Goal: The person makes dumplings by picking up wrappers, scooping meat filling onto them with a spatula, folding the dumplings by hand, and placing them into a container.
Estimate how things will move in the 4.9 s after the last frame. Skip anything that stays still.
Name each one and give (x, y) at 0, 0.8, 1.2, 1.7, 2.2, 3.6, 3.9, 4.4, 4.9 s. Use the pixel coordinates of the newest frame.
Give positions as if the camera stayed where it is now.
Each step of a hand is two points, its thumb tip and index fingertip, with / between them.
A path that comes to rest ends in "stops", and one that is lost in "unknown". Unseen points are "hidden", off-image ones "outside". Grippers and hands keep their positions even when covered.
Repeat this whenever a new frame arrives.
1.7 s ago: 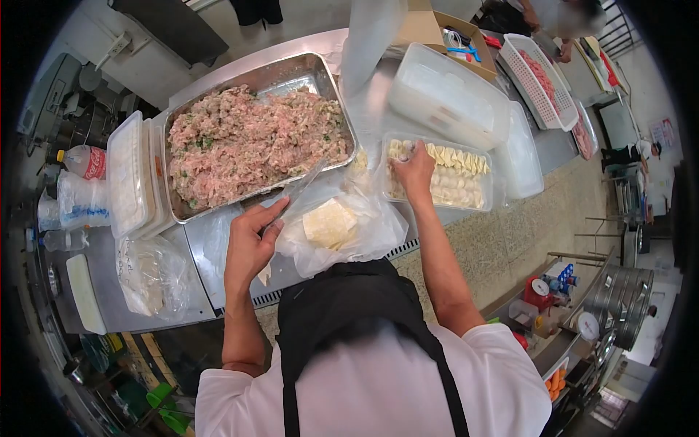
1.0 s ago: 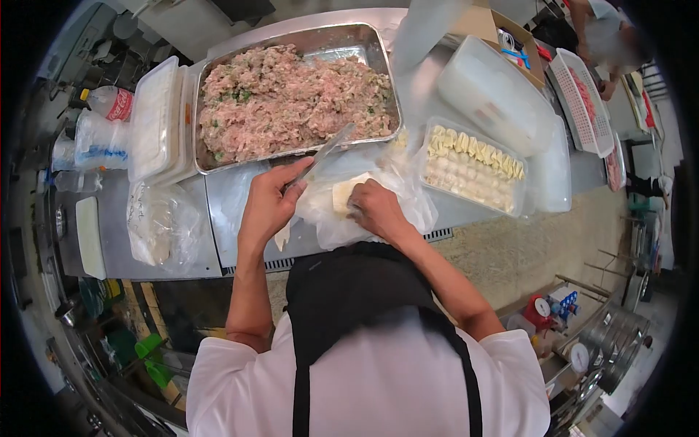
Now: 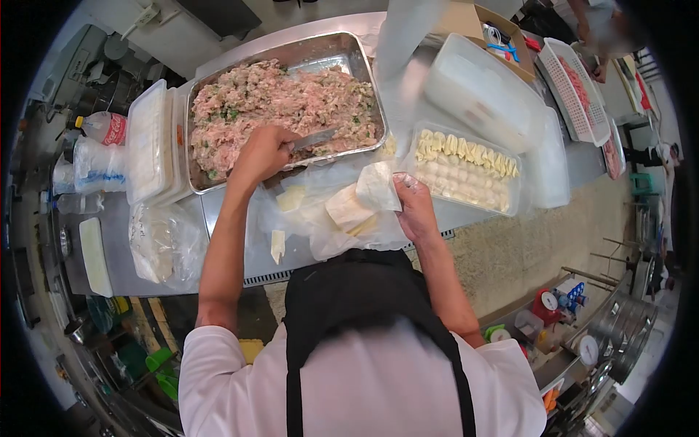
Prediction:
metal filling spatula: (303, 142) (303, 142) (311, 151) (348, 157) (359, 166) (312, 151) (310, 153) (303, 153) (286, 160)
dumpling wrapper: (378, 187) (408, 172) (407, 171) (379, 148) (401, 149) (446, 162) (428, 161) (427, 159) hidden
left hand: (288, 149)/(302, 138) (294, 147)/(297, 144) (295, 154)/(296, 152) (321, 177)/(337, 163) (329, 191)/(345, 172) (287, 188)/(294, 163) (286, 190)/(293, 165) (282, 190)/(287, 165) (264, 182)/(273, 166)
right hand: (396, 178)/(387, 179) (433, 178)/(411, 154) (424, 169)/(408, 150) (402, 141)/(377, 128) (420, 143)/(400, 130) (443, 156)/(445, 164) (422, 162)/(436, 148) (423, 162)/(440, 153) (353, 219)/(350, 213)

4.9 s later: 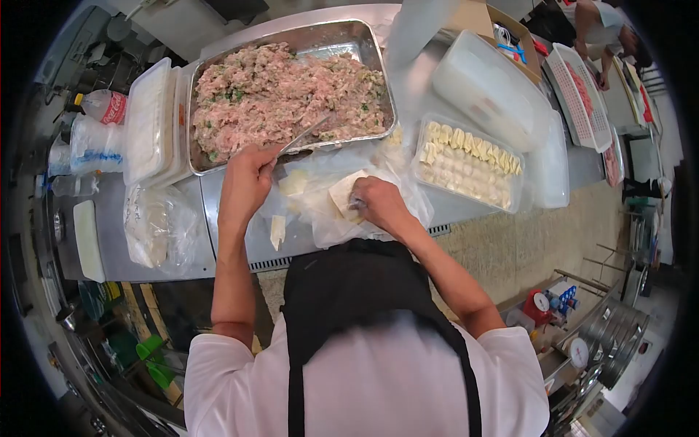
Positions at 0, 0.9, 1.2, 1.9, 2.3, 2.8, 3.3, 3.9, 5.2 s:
metal filling spatula: (295, 142) (294, 132) (312, 140) (361, 158) (366, 149) (327, 136) (322, 144) (321, 144) (321, 133)
dumpling wrapper: (347, 191) (411, 170) (400, 167) (398, 138) (403, 127) (448, 154) (437, 161) (430, 162) hidden
dumpling wrapper: hidden (358, 193) (358, 193) (358, 193) (358, 193) (358, 193) (358, 193) (358, 193) (404, 171)
left hand: (271, 164)/(280, 148) (276, 141)/(286, 131) (294, 142)/(307, 133) (332, 178)/(346, 165) (336, 174)/(351, 158) (297, 171)/(307, 147) (297, 176)/(305, 152) (294, 178)/(303, 154) (305, 136)/(306, 135)
right hand: (358, 207)/(355, 201) (448, 160)/(411, 144) (419, 155)/(399, 147) (414, 130)/(394, 118) (415, 141)/(401, 120) (437, 144)/(437, 147) (428, 167)/(443, 155) (425, 171)/(442, 165) (432, 160)/(400, 149)

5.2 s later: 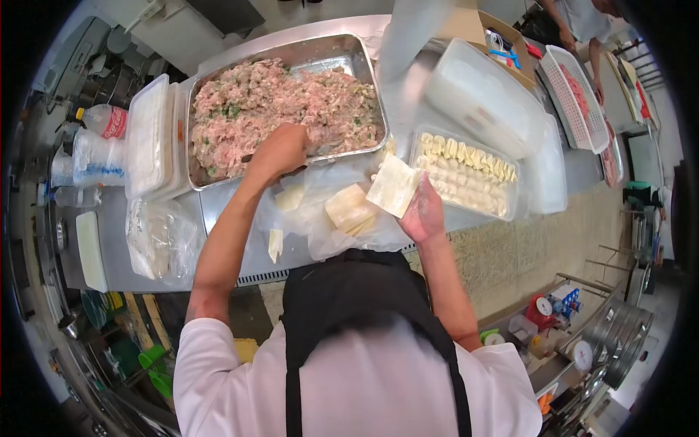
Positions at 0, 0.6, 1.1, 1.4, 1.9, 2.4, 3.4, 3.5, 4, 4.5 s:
metal filling spatula: (313, 149) (335, 171) (304, 166) (305, 157) (311, 150) (357, 168) (306, 142) (310, 149) (319, 159) (317, 162)
dumpling wrapper: (394, 185) (373, 154) (401, 157) (398, 157) (396, 162) (391, 158) (443, 168) (469, 165) (445, 155) (441, 156)
left hand: (298, 152)/(299, 151) (314, 186)/(323, 176) (278, 186)/(292, 171) (281, 160)/(285, 157) (289, 156)/(302, 148) (323, 183)/(338, 175) (275, 179)/(285, 158) (276, 182)/(283, 161) (291, 193)/(298, 170) (291, 194)/(297, 173)
right hand: (422, 172)/(391, 162) (394, 147)/(371, 137) (420, 151)/(403, 138) (420, 151)/(400, 139) (416, 156)/(399, 145) (409, 149)/(387, 138) (432, 155)/(430, 165) (460, 154)/(454, 166) (438, 157)/(453, 143) (440, 161)/(449, 160)

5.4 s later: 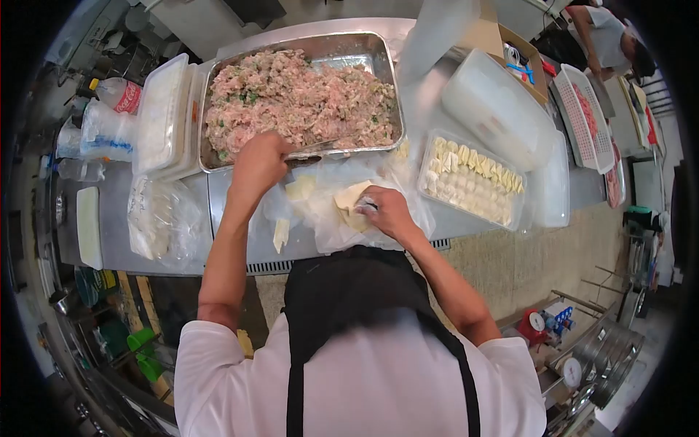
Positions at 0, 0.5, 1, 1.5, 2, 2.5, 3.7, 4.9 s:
metal filling spatula: (305, 147) (320, 142) (334, 147) (368, 169) (345, 161) (340, 140) (373, 159) (336, 151)
dumpling wrapper: (351, 197) (356, 194) (385, 188) (393, 166) (431, 164) (437, 170) (415, 148) (504, 177)
left hand: (281, 158)/(288, 151) (293, 144)/(313, 135) (313, 150)/(331, 139) (338, 182)/(354, 171) (312, 180)/(332, 167) (317, 140)/(329, 137) (341, 174)/(353, 166) (310, 178)/(316, 160)
right hand: (360, 212)/(362, 204) (364, 208)/(364, 203) (379, 191)/(374, 188) (420, 162)/(398, 148) (447, 165)/(434, 153) (455, 169)/(442, 155) (435, 156)/(414, 136) (514, 161)/(500, 174)

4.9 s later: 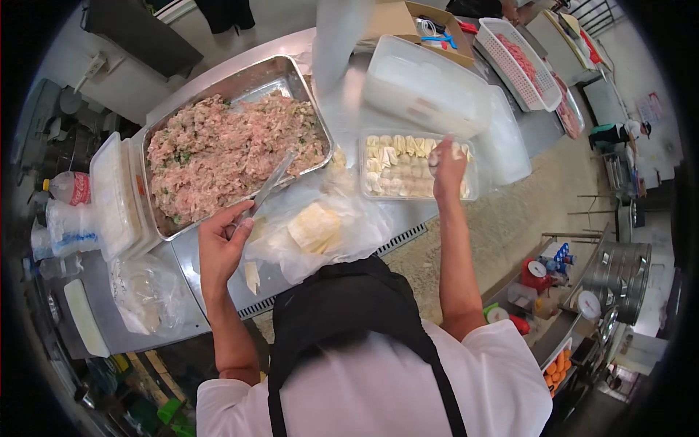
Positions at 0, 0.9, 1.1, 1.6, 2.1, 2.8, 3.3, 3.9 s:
metal filling spatula: (265, 189) (262, 193) (253, 197) (243, 196) (267, 179) (268, 179) (289, 183) (264, 184)
dumpling wrapper: (442, 154) (412, 153) hidden hidden hidden hidden hidden hidden
dumpling wrapper: (315, 226) (315, 226) (315, 226) (333, 195) (361, 181) (344, 167) (338, 156) (365, 154)
left hand: (251, 223)/(251, 204) (250, 222)/(249, 204) (244, 225)/(242, 207) (219, 209)/(223, 193) (251, 189)/(258, 180) (253, 188)/(266, 176) (266, 206)/(274, 190) (236, 198)/(251, 186)
right hand: (448, 135)/(439, 152) (399, 157)/(414, 149) (347, 205)/(349, 188) (323, 207)/(321, 201) (378, 168)/(356, 162) (359, 155)/(342, 150) (352, 145)/(332, 139) (382, 145)/(365, 136)

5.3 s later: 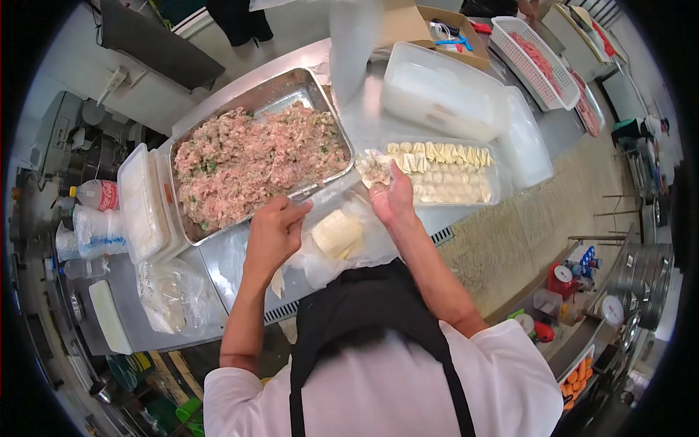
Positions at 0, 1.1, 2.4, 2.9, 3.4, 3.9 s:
metal filling spatula: (324, 194) (293, 190) (260, 200) (303, 173) (296, 168) (290, 180)
dumpling wrapper: (375, 168) (459, 156) hidden hidden hidden hidden
dumpling wrapper: (336, 233) (336, 233) (325, 230) (387, 198) (400, 197) (400, 190)
left hand: (305, 218)/(316, 205) (272, 224)/(275, 205) (247, 221)/(250, 206) (290, 186)/(298, 181) (281, 189)/(286, 183) (274, 201)/(282, 196)
right hand: (393, 158)/(373, 151) (452, 152)/(456, 162) (336, 239)/(335, 232) (412, 182)/(383, 176) (420, 186)/(399, 173) (415, 180)/(399, 169)

